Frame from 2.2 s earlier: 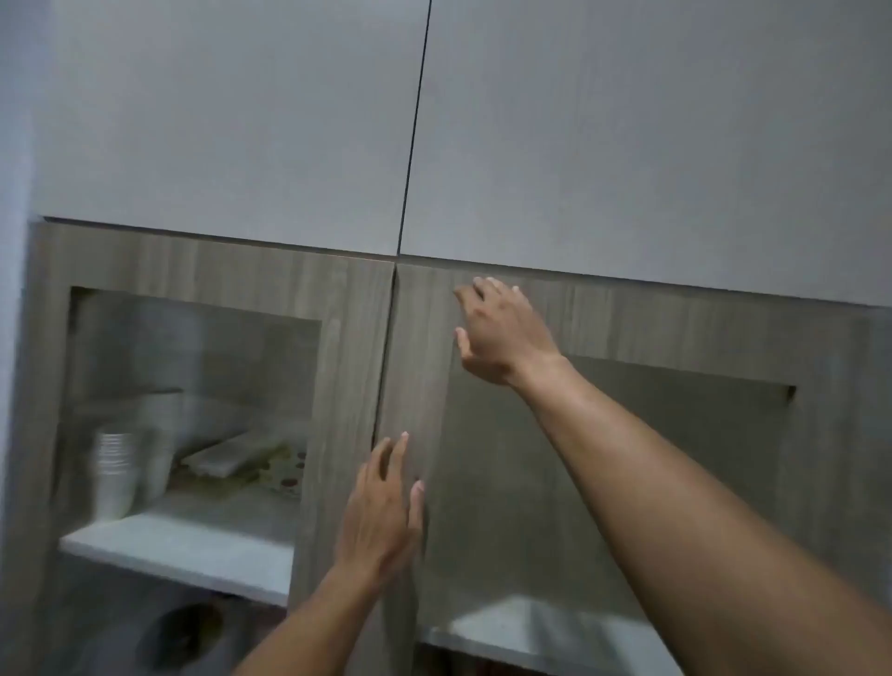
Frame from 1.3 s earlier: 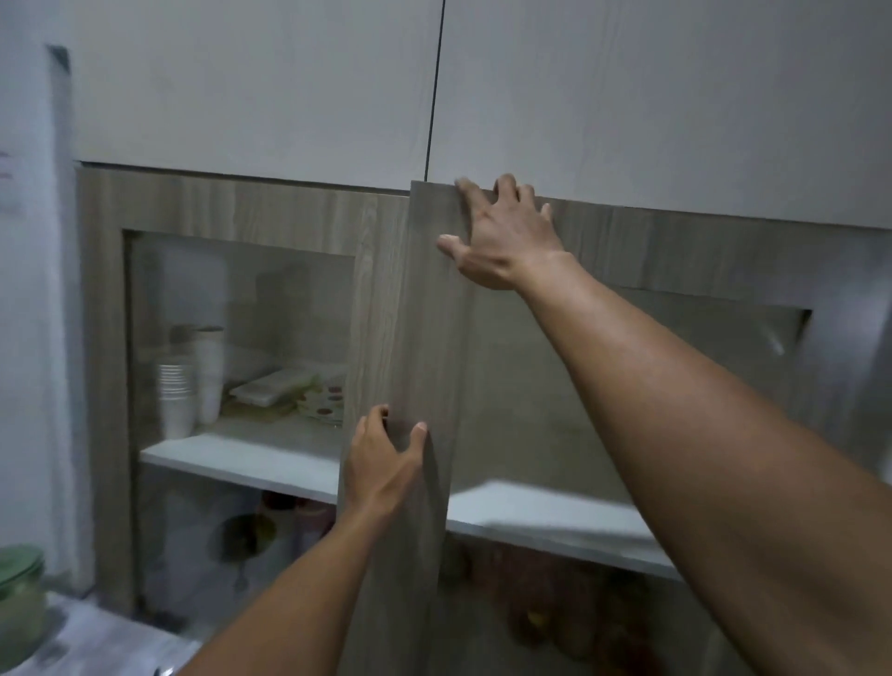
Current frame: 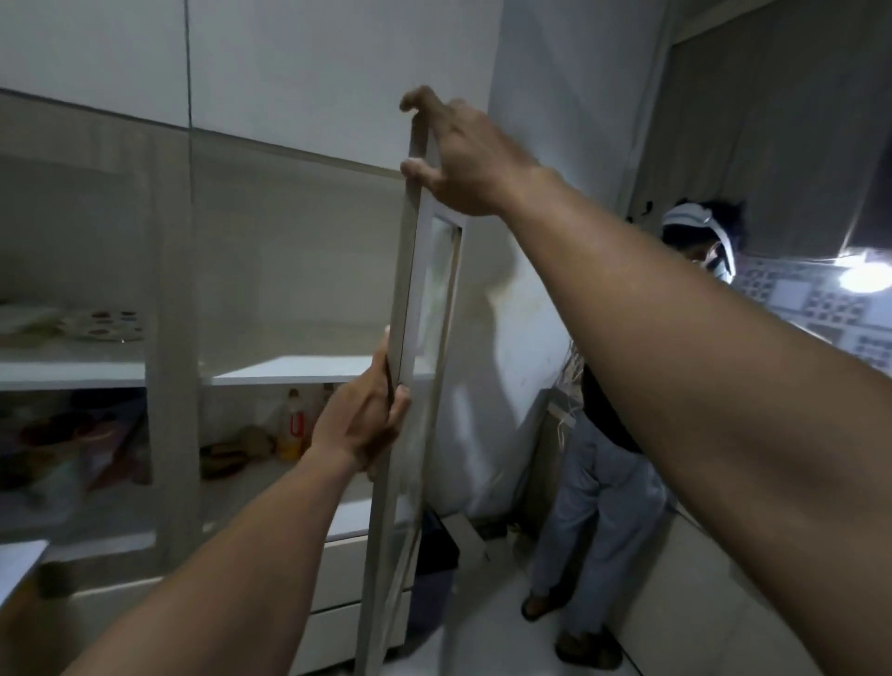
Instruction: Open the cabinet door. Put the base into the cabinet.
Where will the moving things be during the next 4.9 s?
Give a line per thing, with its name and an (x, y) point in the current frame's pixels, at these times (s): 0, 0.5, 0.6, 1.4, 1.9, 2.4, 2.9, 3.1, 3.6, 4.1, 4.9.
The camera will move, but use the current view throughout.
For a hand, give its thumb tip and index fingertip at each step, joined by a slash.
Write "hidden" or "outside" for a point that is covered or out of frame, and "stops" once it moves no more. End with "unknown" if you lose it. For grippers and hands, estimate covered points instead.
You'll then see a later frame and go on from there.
glass-panel cabinet door: (414, 404) (529, 393) (532, 400) (559, 398) (563, 392) (565, 405) (565, 405) (565, 405) hidden hidden hidden
left hand: (403, 382)/(387, 342) (608, 412)/(576, 343) (630, 413)/(599, 344) (680, 408)/(655, 347) (687, 408)/(660, 345) (543, 363)/(519, 326) (280, 362)/(254, 322) (154, 378)/(122, 339) outside outside outside
right hand: (403, 162)/(408, 112) (636, 217)/(638, 165) (661, 229)/(661, 174) (735, 262)/(727, 209) (732, 270)/(731, 216) (604, 271)/(601, 222) (346, 299)/(353, 252) (235, 315)/(244, 265) outside outside outside

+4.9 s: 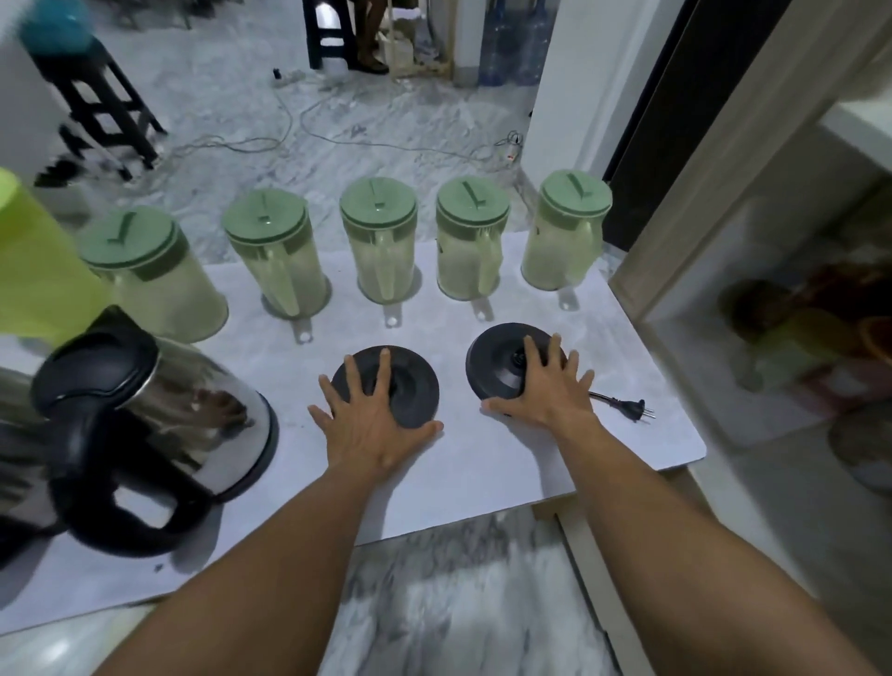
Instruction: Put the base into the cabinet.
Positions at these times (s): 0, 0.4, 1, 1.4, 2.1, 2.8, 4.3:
round black kettle base: (386, 389) (384, 391) (389, 390) (390, 393) (401, 372) (615, 374) hidden
round black kettle base with plug: (514, 364) (514, 365) (517, 372) (526, 366) (594, 369) hidden hidden
left hand: (443, 424)/(381, 350) (432, 429)/(378, 373) (433, 432)/(386, 374) (434, 438)/(388, 376) (448, 443)/(401, 350) (665, 651)/(620, 301) unknown
right hand: (481, 405)/(530, 336) (483, 407)/(526, 351) (486, 414)/(526, 356) (496, 408)/(538, 348) (543, 418)/(612, 352) unknown

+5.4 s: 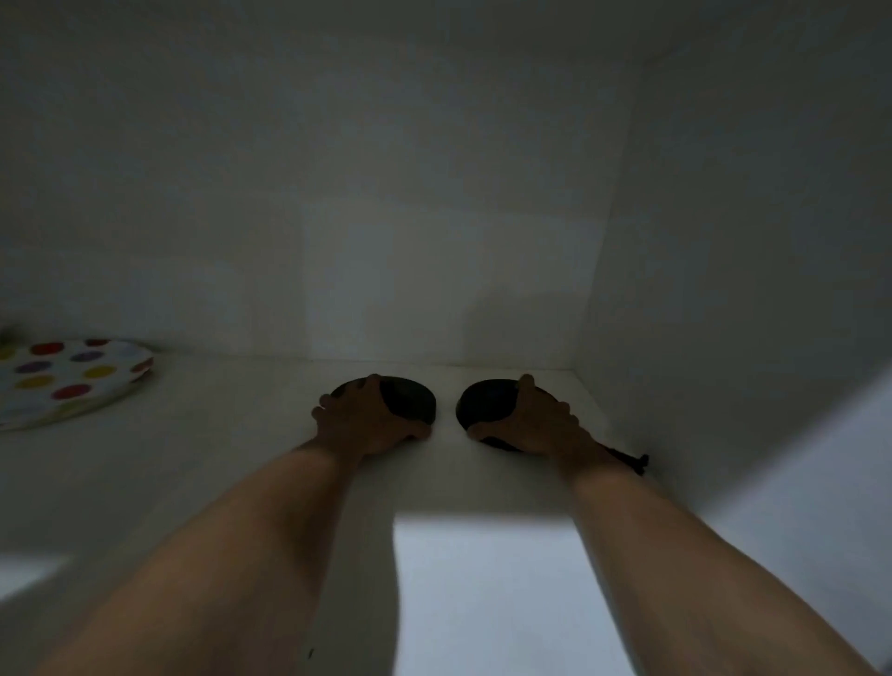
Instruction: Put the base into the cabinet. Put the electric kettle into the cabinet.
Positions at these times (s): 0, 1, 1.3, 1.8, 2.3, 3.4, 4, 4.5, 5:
round black kettle base: (386, 403) (408, 390) stops
round black kettle base with plug: (502, 411) (515, 399) stops
left hand: (436, 432)/(383, 388) (454, 390)/(392, 337) (444, 370)/(398, 319) (390, 404)/(331, 320) unknown
right hand: (465, 431)/(524, 379) (495, 382)/(544, 349) (517, 358)/(572, 321) (515, 383)/(580, 329) unknown

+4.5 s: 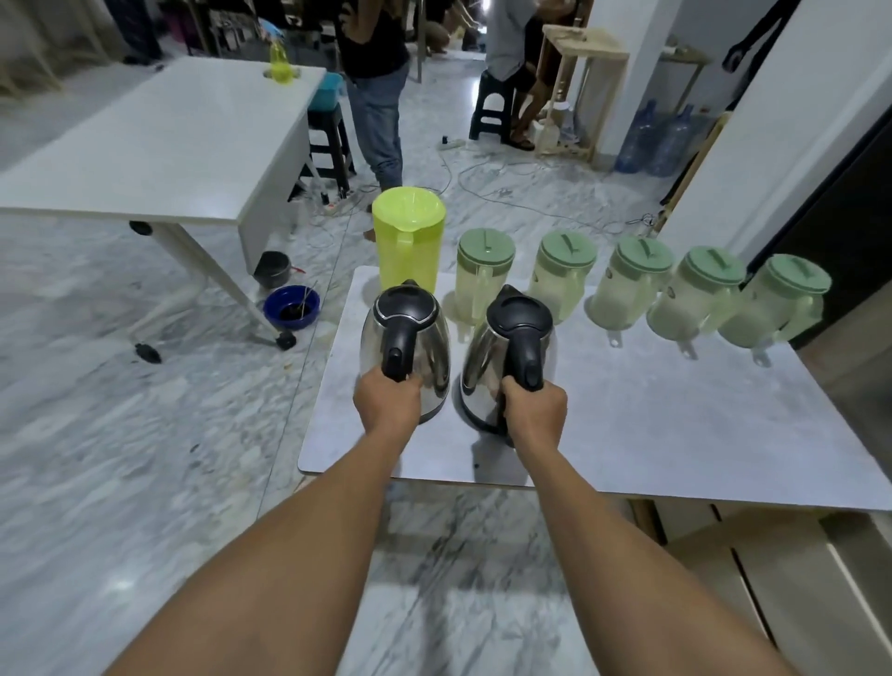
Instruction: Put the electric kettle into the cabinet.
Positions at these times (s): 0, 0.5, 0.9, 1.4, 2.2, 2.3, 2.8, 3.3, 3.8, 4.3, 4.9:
steel electric kettle with silver-rimmed lid: (406, 348) (412, 330) (483, 252) outside hidden hidden hidden hidden hidden hidden hidden
steel electric kettle with black lid: (505, 362) (529, 348) (685, 322) outside hidden hidden hidden hidden hidden hidden hidden
left hand: (414, 375)/(408, 375) (415, 333)/(409, 340) (493, 249)/(482, 257) outside unknown
right hand: (505, 385)/(507, 396) (543, 358)/(546, 375) (722, 317)/(726, 340) unknown

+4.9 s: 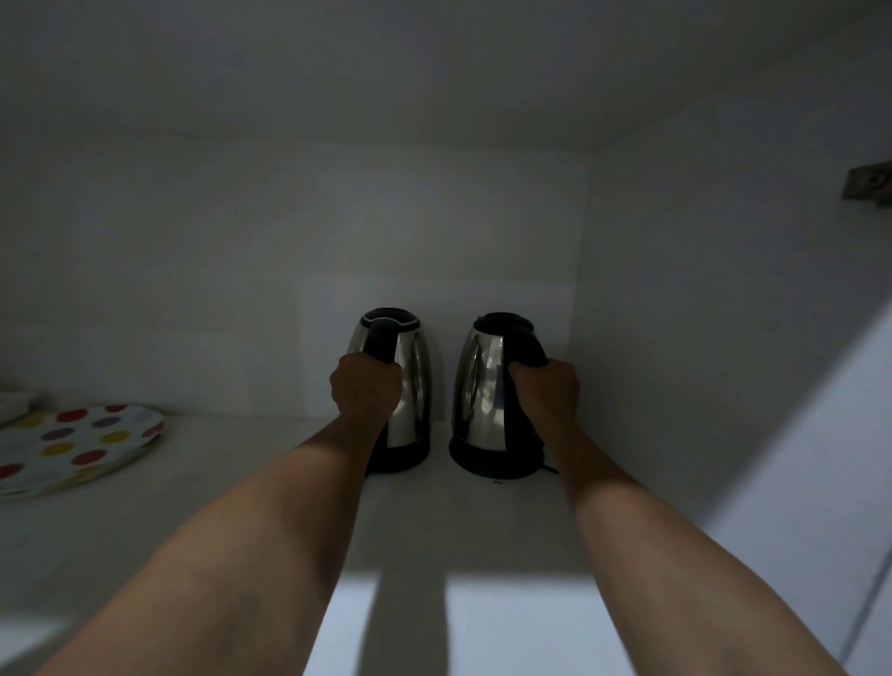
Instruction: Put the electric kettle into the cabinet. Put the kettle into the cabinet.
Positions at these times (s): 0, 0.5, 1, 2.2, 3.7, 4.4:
steel electric kettle with silver-rimmed lid: (389, 385) (388, 386) (382, 386) (373, 398) stops
left hand: (390, 366)/(374, 374) (389, 369)/(374, 376) (414, 342)/(406, 371) (399, 339)/(362, 334) unknown
right hand: (512, 365)/(518, 379) (511, 366)/(518, 382) (510, 347)/(527, 371) (509, 358)/(548, 324) unknown

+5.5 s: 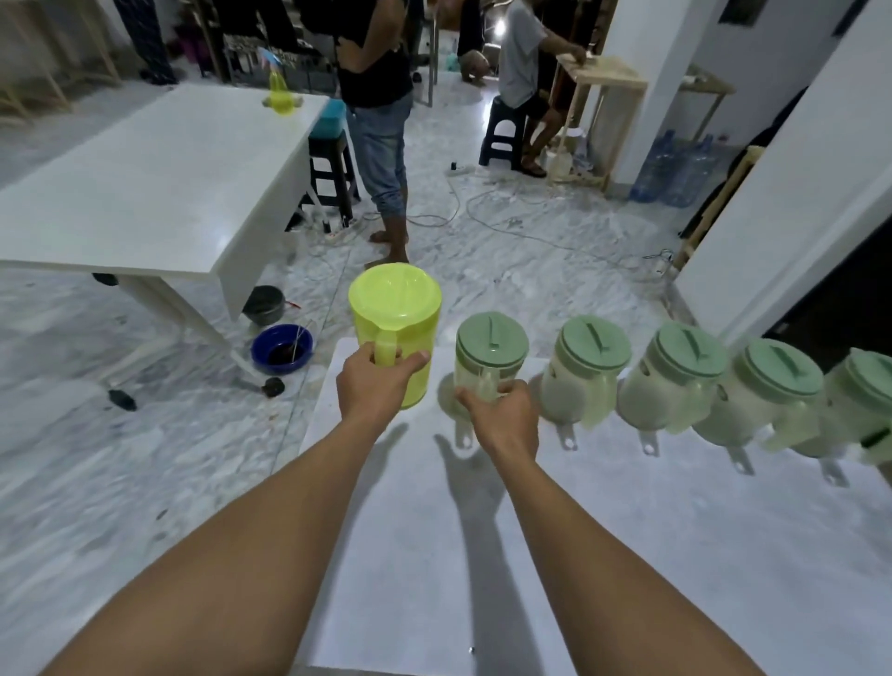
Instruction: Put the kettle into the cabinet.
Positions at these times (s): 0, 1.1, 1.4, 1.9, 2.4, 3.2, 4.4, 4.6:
lime-yellow plastic pitcher: (394, 332) (399, 278) (464, 236) (866, 231) hidden hidden hidden hidden
clear pitcher with green lid: (488, 362) (530, 322) (658, 297) hidden hidden hidden hidden hidden
left hand: (426, 350)/(402, 356) (397, 253)/(392, 290) (457, 182)/(441, 228) outside unknown
right hand: (458, 388)/(492, 390) (533, 319)/(543, 339) (675, 275)/(674, 302) unknown

